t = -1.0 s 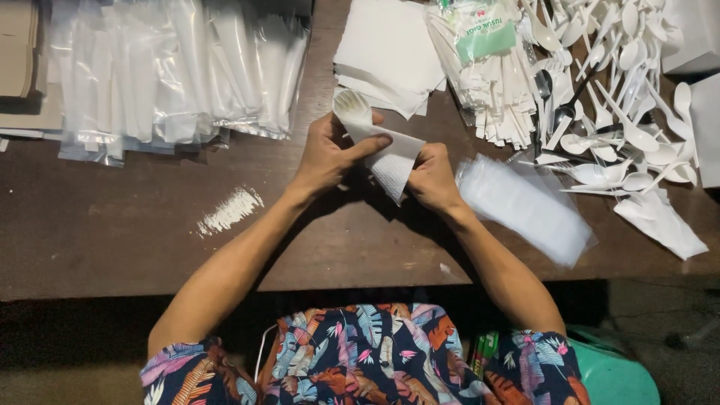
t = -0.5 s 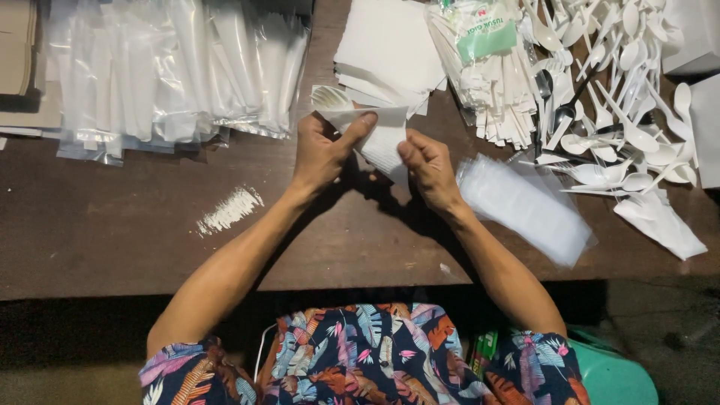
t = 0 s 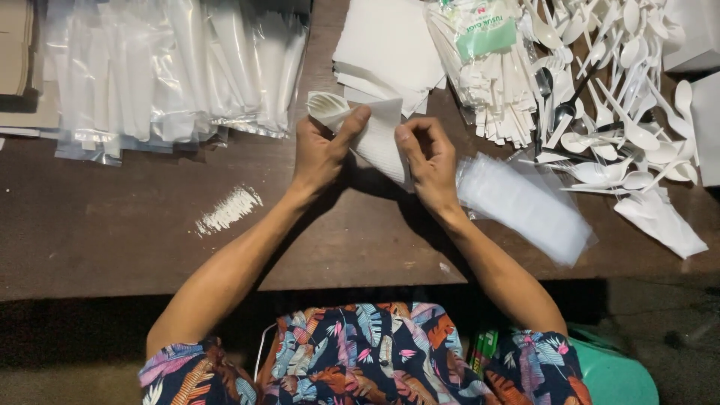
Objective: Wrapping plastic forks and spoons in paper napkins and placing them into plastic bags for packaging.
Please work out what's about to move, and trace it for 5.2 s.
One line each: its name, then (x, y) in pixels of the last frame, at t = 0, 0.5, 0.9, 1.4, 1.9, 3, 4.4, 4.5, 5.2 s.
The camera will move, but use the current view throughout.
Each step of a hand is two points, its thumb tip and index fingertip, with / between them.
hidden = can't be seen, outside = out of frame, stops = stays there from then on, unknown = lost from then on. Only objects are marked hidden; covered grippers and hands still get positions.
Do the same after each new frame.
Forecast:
plastic cutlery in white paper napkin: (369, 133) (384, 152) (379, 145) (369, 150) (378, 170) (363, 160) (383, 145) (380, 148) (370, 149)
left hand: (371, 110)/(366, 116) (393, 138)/(376, 131) (383, 127)/(364, 128) (387, 128)/(369, 133) (389, 141)/(375, 155) (380, 126)/(367, 124) (367, 167)/(365, 153) (365, 167)/(364, 153) (345, 178)/(340, 174)
right hand: (398, 131)/(399, 131) (405, 120)/(399, 130) (421, 133)/(430, 124) (368, 160)/(374, 130) (390, 141)/(388, 138) (361, 170)/(359, 151) (392, 136)/(408, 127) (392, 138)/(410, 129) (390, 155)/(385, 153)

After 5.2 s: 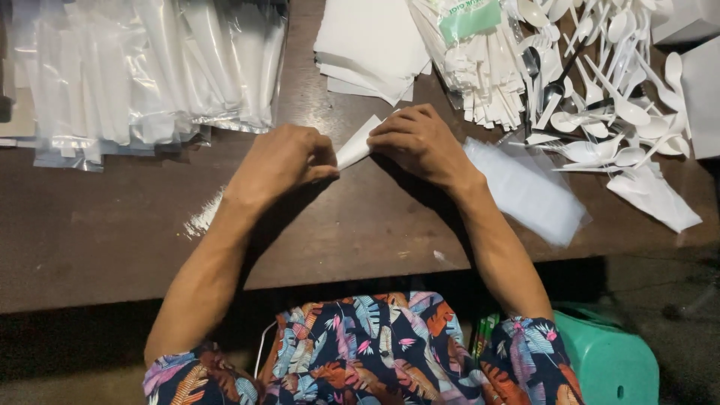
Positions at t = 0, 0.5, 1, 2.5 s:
clear plastic bag: hidden hidden (523, 188) (351, 149)
left hand: (333, 174)/(328, 170) (361, 156)/(353, 150) (505, 155)/(491, 142) (365, 141)/(351, 123)
right hand: (378, 148)/(373, 146) (396, 145)/(388, 135) (550, 182)/(564, 171) (383, 125)/(384, 118)

